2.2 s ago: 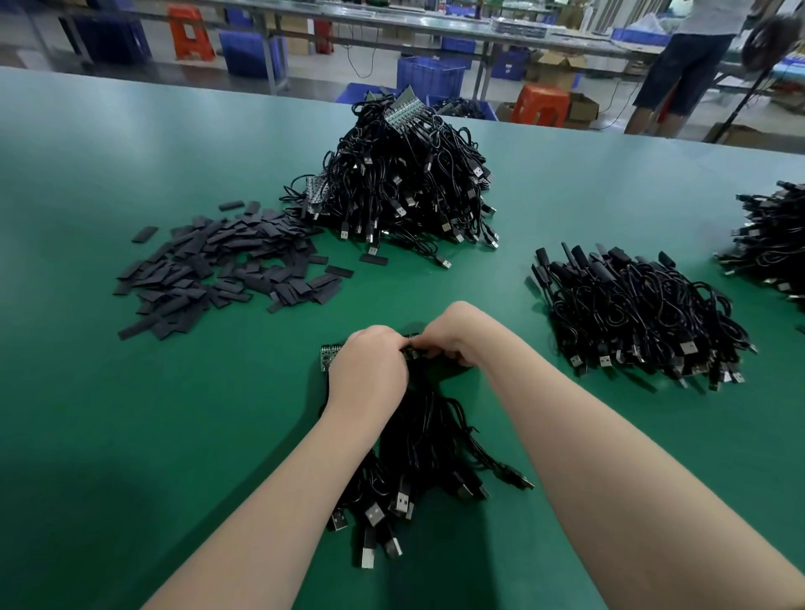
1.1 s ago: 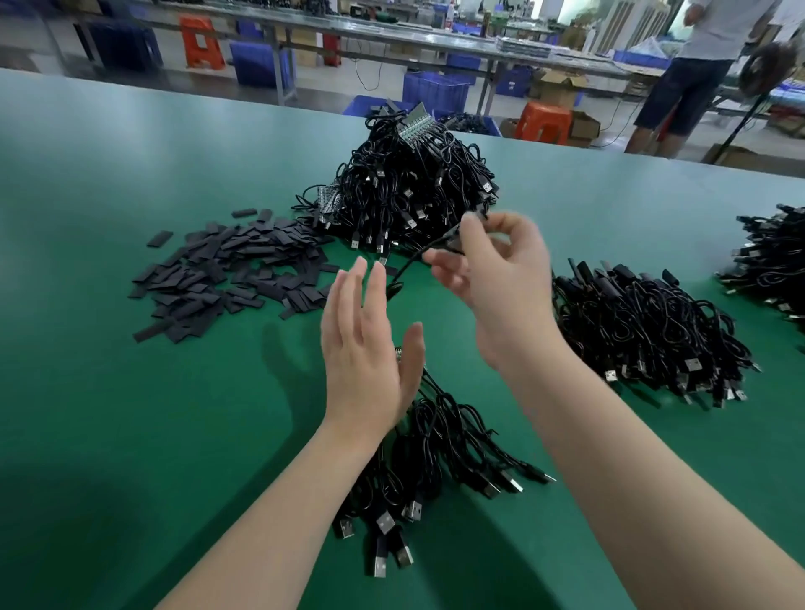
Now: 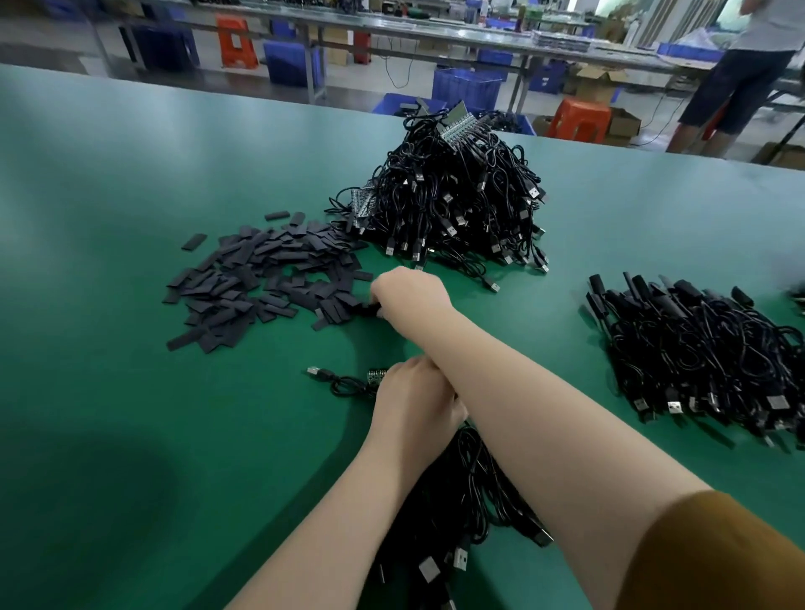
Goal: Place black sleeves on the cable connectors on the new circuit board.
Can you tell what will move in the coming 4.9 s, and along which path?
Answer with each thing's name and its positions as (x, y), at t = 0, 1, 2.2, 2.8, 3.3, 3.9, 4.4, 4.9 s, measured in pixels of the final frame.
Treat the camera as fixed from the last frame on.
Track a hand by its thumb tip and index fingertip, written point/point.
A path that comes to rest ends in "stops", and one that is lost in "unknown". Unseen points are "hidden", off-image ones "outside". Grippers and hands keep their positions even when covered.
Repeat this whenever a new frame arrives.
coiled black USB cable with small board: (374, 387) (387, 387) stops
flat black sleeve: (374, 308) (525, 363) (515, 376) (529, 374) (525, 377) stops
left hand: (448, 391)/(438, 393) (483, 385)/(473, 376) (499, 388)/(490, 368) (493, 380)/(492, 363) (493, 382)/(492, 367) (492, 387)/(492, 377) (488, 383)/(491, 368) (491, 383)/(491, 366)
right hand: (396, 304)/(382, 298) (523, 361)/(530, 339) (511, 374)/(515, 354) (515, 374)/(523, 368) (510, 381)/(522, 369) (510, 382)/(515, 369) (509, 384)/(518, 368) (516, 389)/(518, 362)

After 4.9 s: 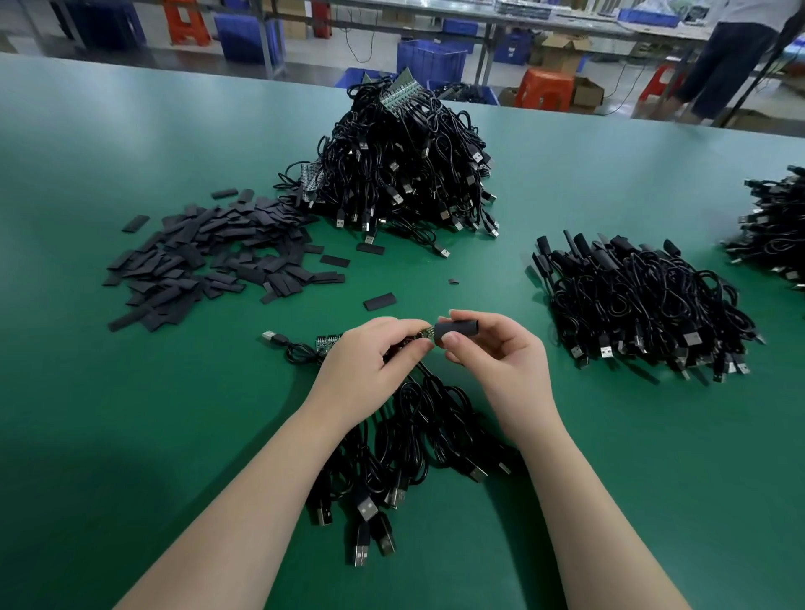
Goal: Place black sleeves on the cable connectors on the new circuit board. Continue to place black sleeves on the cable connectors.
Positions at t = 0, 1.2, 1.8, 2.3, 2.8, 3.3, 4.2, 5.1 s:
coiled black USB cable with small board: (335, 350) (342, 347) (353, 349) (355, 349) (357, 350) (359, 350) (621, 306) (624, 296)
flat black sleeve: (455, 330) (452, 331) (460, 326) (451, 327) (454, 327) (443, 324) (619, 243) (618, 242)
left hand: (425, 337)/(430, 323) (433, 341)/(426, 332) (423, 336)/(424, 326) (420, 337)/(421, 317) (421, 339)/(424, 326) (420, 338)/(425, 321) (415, 335)/(430, 315) (385, 332)/(386, 309)
right hand: (445, 338)/(446, 313) (439, 335)/(445, 323) (446, 330)/(450, 316) (437, 331)/(443, 319) (439, 330)/(445, 321) (436, 330)/(447, 292) (578, 277)/(583, 261) (397, 336)/(404, 340)

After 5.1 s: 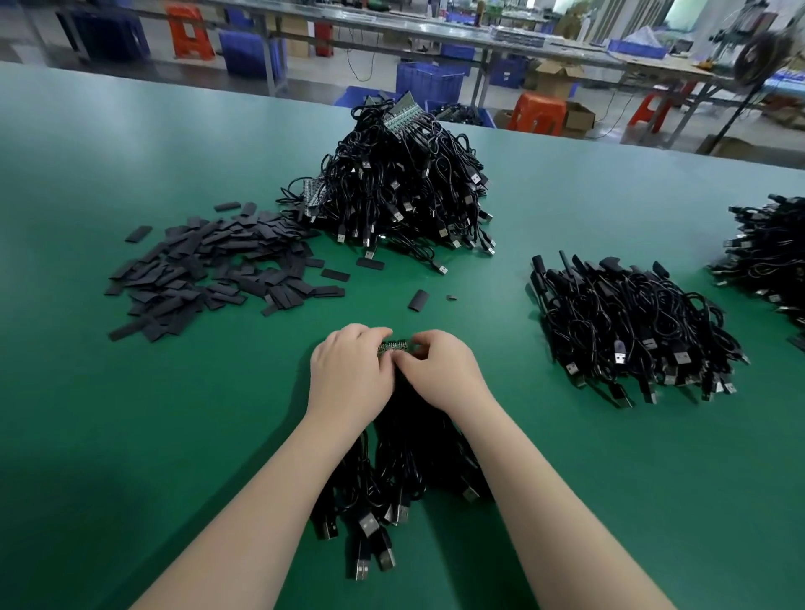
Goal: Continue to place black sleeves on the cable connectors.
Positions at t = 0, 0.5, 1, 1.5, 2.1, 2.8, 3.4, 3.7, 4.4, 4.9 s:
left hand: (384, 346)/(385, 324) (410, 342)/(402, 331) (408, 350)/(409, 345) (410, 349)/(412, 347) (414, 350)/(415, 347) (410, 349)/(411, 346) (413, 350)/(413, 349) (404, 349)/(408, 345) (409, 342)/(410, 336) (415, 348)/(409, 337)
right hand: (396, 350)/(403, 354) (421, 346)/(423, 330) (418, 346)/(421, 348) (424, 343)/(427, 353) (423, 350)/(428, 347) (420, 348)/(424, 356) (419, 351)/(422, 355) (419, 346)/(421, 354) (425, 348)/(427, 359) (429, 343)/(432, 353)

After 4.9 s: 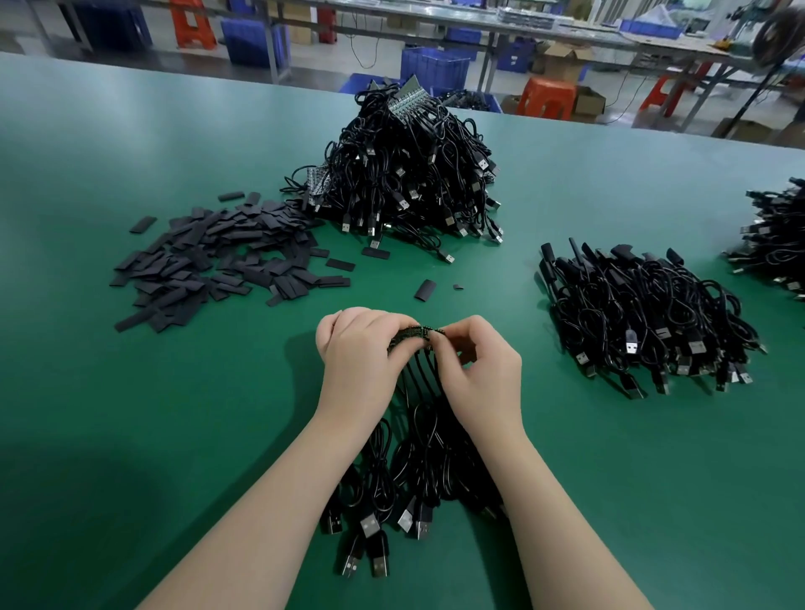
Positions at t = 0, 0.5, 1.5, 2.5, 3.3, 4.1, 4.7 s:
green circuit board strip with attached black USB cables: (402, 436) (384, 438) (384, 447) stops
coiled black USB cable with small board: hidden (472, 426) (482, 443) (468, 440) (442, 435) (511, 401) (342, 247)
coiled black USB cable with small board: hidden (459, 423) (460, 430) (450, 431) (426, 428) (370, 406) (365, 415)
left hand: (422, 338)/(415, 327) (411, 329)/(410, 331) (439, 334)/(443, 339) (437, 321)/(457, 331) (425, 319)/(463, 319) (322, 290)/(338, 286) (365, 288)/(342, 235)
right hand: (436, 333)/(439, 342) (452, 323)/(460, 329) (448, 319)/(451, 355) (438, 321)/(442, 357) (430, 322)/(433, 362) (589, 305)/(554, 314) (446, 246)/(432, 252)

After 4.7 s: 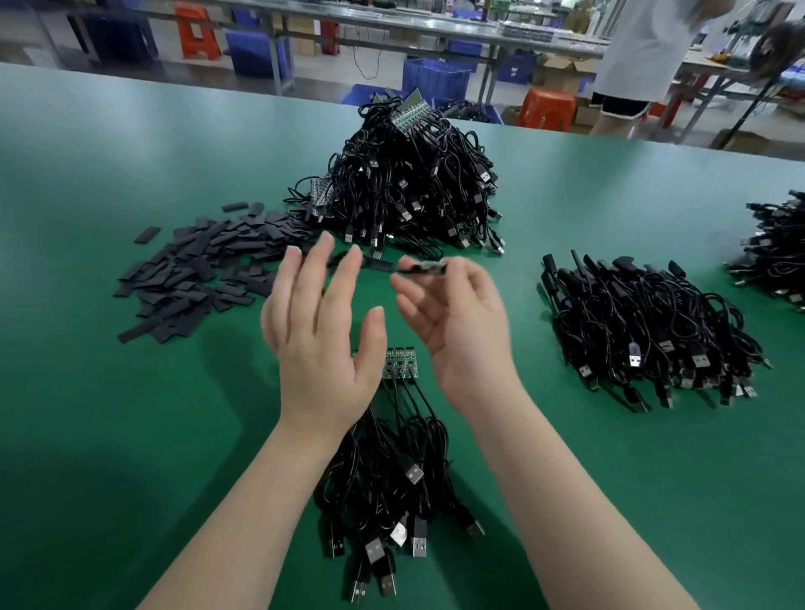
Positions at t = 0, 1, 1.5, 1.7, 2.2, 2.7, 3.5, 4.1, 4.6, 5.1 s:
flat black sleeve: hidden (428, 340) (431, 351) (436, 351) (441, 347) (446, 342) (444, 345) (443, 350) (447, 346) (451, 343)
coiled black USB cable with small board: (346, 260) (305, 359) (327, 362) (329, 362) (329, 361) (329, 357) (328, 359) (333, 362) (345, 360) (350, 365)
left hand: (369, 301)/(346, 248) (393, 334)/(392, 315) (418, 361)/(422, 338) (423, 362)/(425, 340) (420, 357)/(423, 337) (407, 356)/(416, 340) (411, 348)/(414, 333) (421, 359)/(415, 329) (416, 353)/(418, 338) (417, 354)/(426, 337)
right hand: (449, 259)/(436, 265) (424, 345)/(432, 339) (428, 347)/(425, 334) (425, 348)/(427, 332) (424, 350)/(429, 339) (432, 348)/(439, 333) (427, 350)/(436, 336) (429, 352)/(431, 337) (432, 346)/(436, 332) (433, 345)/(437, 332)

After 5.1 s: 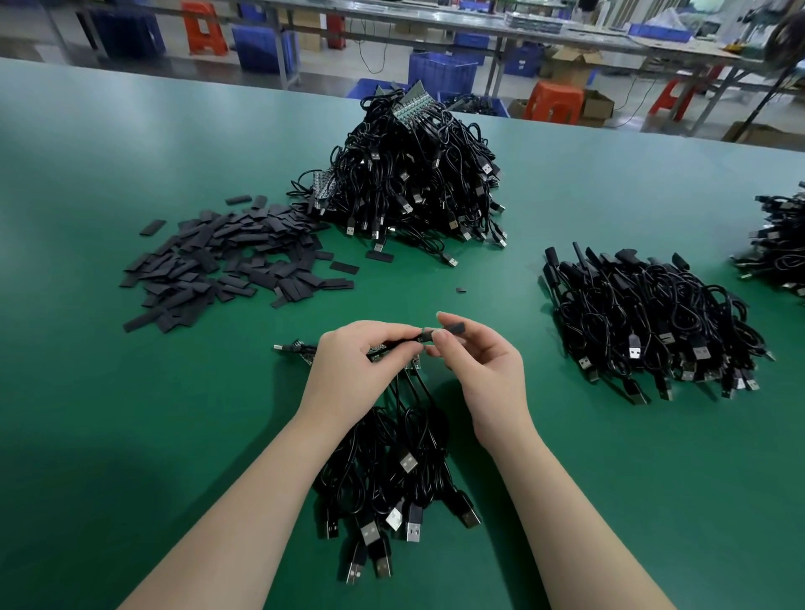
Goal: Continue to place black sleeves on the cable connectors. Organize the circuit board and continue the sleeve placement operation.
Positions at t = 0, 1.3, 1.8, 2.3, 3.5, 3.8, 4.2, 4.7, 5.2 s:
flat black sleeve: (445, 331) (433, 326) (469, 304) (556, 228) (578, 252) stops
coiled black USB cable with small board: (345, 351) (343, 357) (372, 356) (543, 312) (571, 323) stops
coiled black USB cable with small board: (365, 419) (365, 419) (365, 419) (365, 419) (365, 419) (365, 419) (365, 419) (365, 419) (376, 407)
left hand: (415, 344)/(423, 327) (414, 342)/(418, 329) (413, 343)/(418, 331) (393, 325)/(404, 304) (407, 345)/(407, 330) (409, 351)/(405, 340) (410, 349)/(412, 343) (313, 310)/(309, 288) (365, 312)/(358, 303)
right hand: (431, 335)/(434, 322) (430, 333)/(449, 291) (446, 324)/(436, 325) (545, 262)/(550, 274) (418, 347)/(421, 332) (416, 345)/(416, 339) (416, 345)/(416, 346) (432, 343)/(430, 338) (416, 344)/(418, 328)

